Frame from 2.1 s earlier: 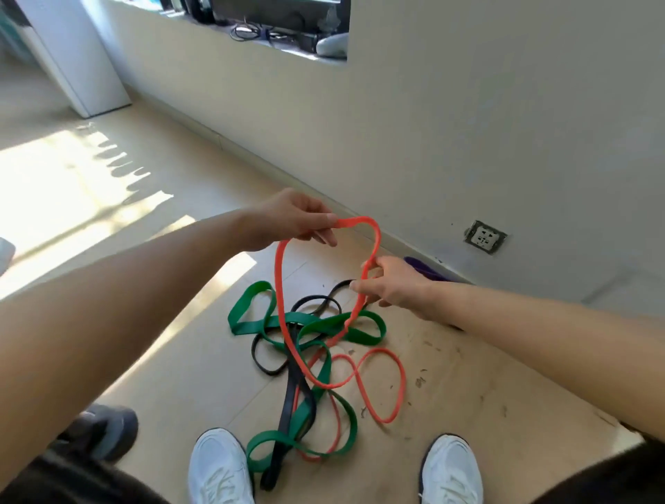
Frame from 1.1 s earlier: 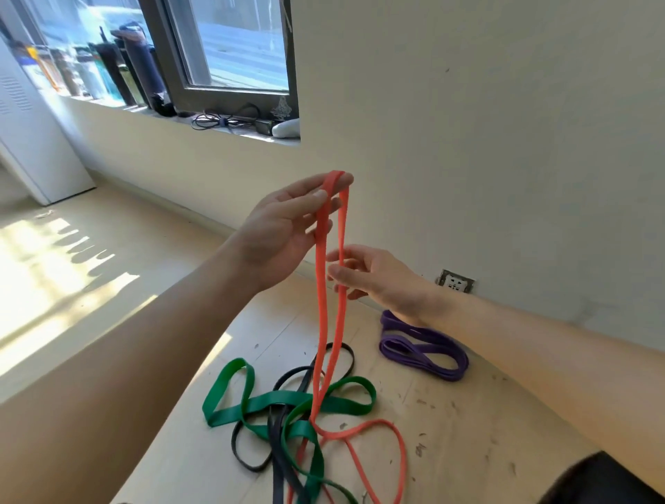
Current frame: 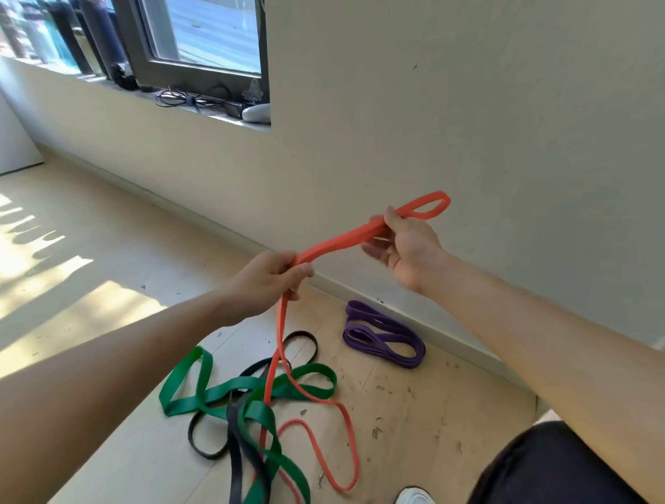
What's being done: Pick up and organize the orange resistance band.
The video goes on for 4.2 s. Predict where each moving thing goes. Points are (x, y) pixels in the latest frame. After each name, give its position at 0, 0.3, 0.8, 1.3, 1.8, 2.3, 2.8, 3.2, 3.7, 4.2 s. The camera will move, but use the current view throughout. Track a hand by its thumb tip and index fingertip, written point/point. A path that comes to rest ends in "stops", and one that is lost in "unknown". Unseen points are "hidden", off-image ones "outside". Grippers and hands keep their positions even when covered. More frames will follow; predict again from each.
orange resistance band: (284, 307) (275, 319) (288, 306) (305, 243) (348, 224) (307, 233) (308, 268) (316, 278) (327, 289) (335, 288)
left hand: (308, 266)/(312, 277) (310, 236)/(316, 249) (315, 265)/(313, 266) (287, 273)/(292, 288) (311, 225)/(321, 237) (259, 198)/(271, 209) (272, 269)/(269, 269) (324, 296)/(320, 279) (319, 286)/(316, 296) (321, 286)/(327, 290)
right hand: (386, 210)/(371, 223) (363, 235)/(362, 260) (326, 243)/(325, 248) (406, 256)/(404, 259) (359, 304)/(355, 298) (356, 323)/(353, 318) (360, 313)/(355, 314) (335, 304)/(335, 305) (338, 302)/(340, 311) (338, 313)/(340, 309)

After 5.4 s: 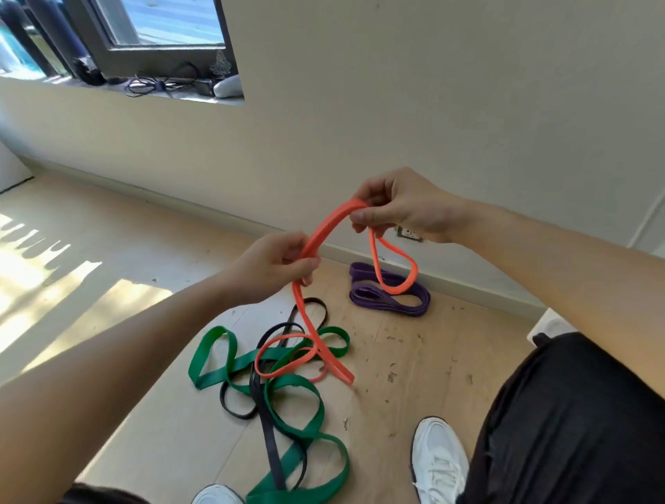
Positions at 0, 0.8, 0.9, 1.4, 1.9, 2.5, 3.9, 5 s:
orange resistance band: (324, 231) (323, 225) (324, 222) (311, 241) (342, 209) (333, 212) (333, 201) (357, 225)
left hand: (313, 264)/(315, 265) (294, 224)/(300, 226) (302, 224)/(308, 218) (307, 273)/(314, 266) (299, 221)/(308, 219) (321, 267)/(320, 275) (281, 238)/(290, 227) (357, 252)/(374, 238)
right hand: (354, 219)/(350, 215) (394, 268)/(394, 262) (386, 277)/(383, 273) (328, 230)/(327, 235) (390, 227)/(387, 229) (364, 170)/(356, 174) (375, 203)/(375, 195) (380, 130)/(380, 124)

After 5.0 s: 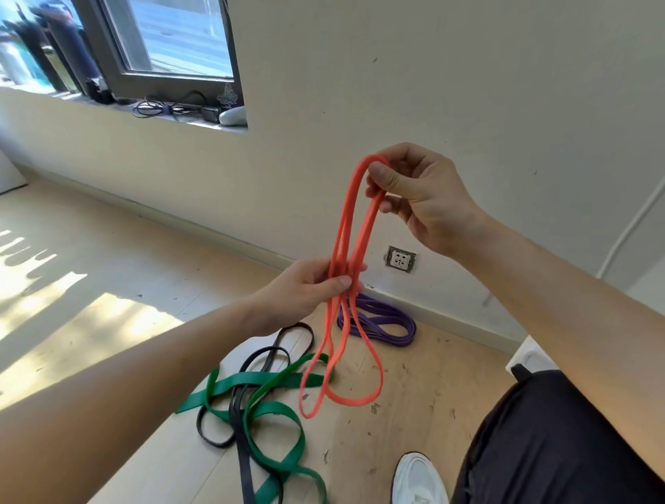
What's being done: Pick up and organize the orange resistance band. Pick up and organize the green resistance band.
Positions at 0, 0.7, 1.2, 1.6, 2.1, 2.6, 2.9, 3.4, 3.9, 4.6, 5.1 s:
orange resistance band: (347, 255) (312, 252) (315, 298) (313, 253) (322, 247) (315, 255) (328, 309) (321, 277) (344, 294) (370, 354) (389, 361)
left hand: (345, 279)/(362, 267) (295, 272)/(304, 271) (313, 260)/(320, 261) (308, 293)/(308, 292) (302, 254)/(311, 252) (308, 265)/(307, 260) (322, 279)/(321, 264) (335, 300)/(329, 285) (329, 318)/(334, 299) (356, 360)/(354, 357) (368, 359)/(359, 349)
right hand: (371, 171)/(371, 166) (424, 217)/(421, 204) (332, 281)/(326, 261) (328, 248)/(336, 264) (336, 284)/(335, 284) (320, 260)/(306, 245) (328, 258)/(312, 246) (356, 224)/(342, 213) (404, 263)/(397, 253) (412, 351)/(412, 343) (425, 374)/(429, 368)

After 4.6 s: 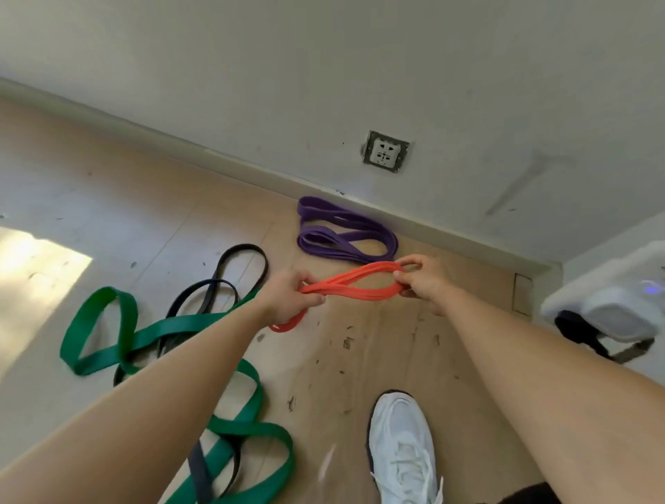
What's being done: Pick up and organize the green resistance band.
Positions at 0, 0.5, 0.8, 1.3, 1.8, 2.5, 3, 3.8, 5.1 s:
orange resistance band: (343, 287) (364, 287) (356, 285) stops
green resistance band: (244, 369) (244, 369) (244, 369) (201, 376) (84, 435) hidden hidden hidden hidden
left hand: (324, 297)/(322, 294) (338, 288)/(328, 275) (310, 291)/(300, 257) (232, 337)/(223, 319) (126, 317)/(113, 337) outside outside outside outside/(42, 120)
right hand: (396, 278)/(396, 267) (405, 296)/(411, 291) (401, 294)/(411, 287) (285, 339)/(277, 302) (216, 316)/(222, 316) outside outside outside (102, 150)/outside

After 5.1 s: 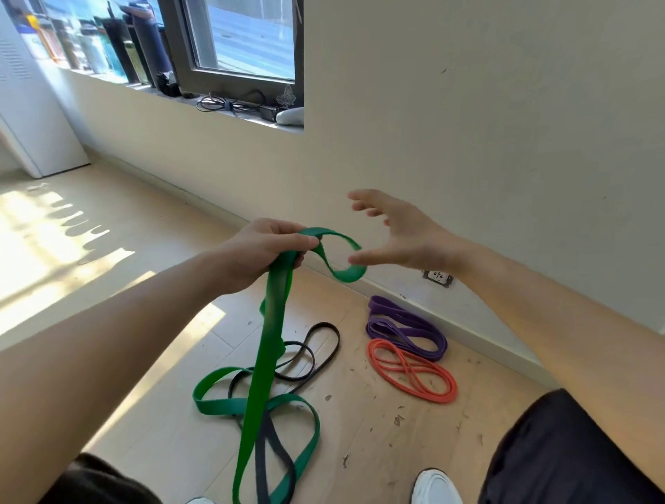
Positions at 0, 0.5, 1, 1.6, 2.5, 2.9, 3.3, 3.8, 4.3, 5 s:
green resistance band: (271, 338) (298, 338) (296, 313) (294, 309) (268, 256) (241, 226) (247, 223) (284, 249) (291, 235) (285, 238)
left hand: (316, 244)/(320, 248) (331, 300)/(335, 280) (324, 267)/(326, 254) (331, 246)/(329, 206) (279, 237)/(295, 218) (245, 194)/(270, 174) (256, 178)/(278, 156) (304, 210)/(317, 178) (319, 209)/(320, 202) (315, 151)/(331, 156)
right hand: (348, 261)/(348, 197) (345, 273)/(348, 264) (394, 203)/(391, 202) (331, 247)/(327, 198) (347, 150)/(336, 143) (368, 81)/(353, 90) (370, 205)/(356, 206) (331, 180)/(323, 185) (394, 122)/(379, 147) (330, 162)/(320, 167)

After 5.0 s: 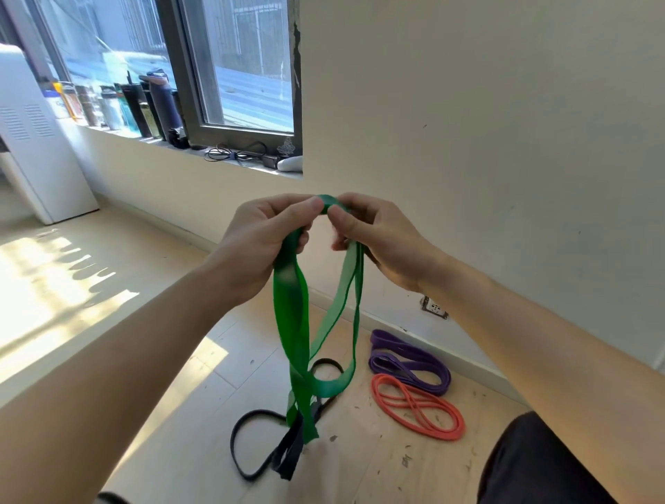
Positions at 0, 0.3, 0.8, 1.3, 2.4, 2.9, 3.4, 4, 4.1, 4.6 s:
green resistance band: (290, 281) (321, 287) (299, 263) (314, 270) (336, 274) (339, 263) (336, 266) (347, 258) (341, 262) (343, 269)
left hand: (315, 207)/(329, 209) (339, 266)/(330, 245) (309, 270)/(307, 258) (309, 258)/(323, 265) (316, 263)/(319, 255) (341, 285)/(349, 282) (326, 267)/(340, 270) (331, 280)/(348, 295) (336, 281)/(348, 291) (355, 290)/(344, 279)
right hand: (328, 214)/(319, 217) (334, 206)/(335, 209) (382, 212)/(375, 233) (353, 274)/(351, 274) (354, 249)/(356, 261) (356, 244)/(358, 253) (362, 300)/(359, 291) (336, 268)/(351, 262) (341, 252)/(356, 253) (359, 233)/(374, 249)

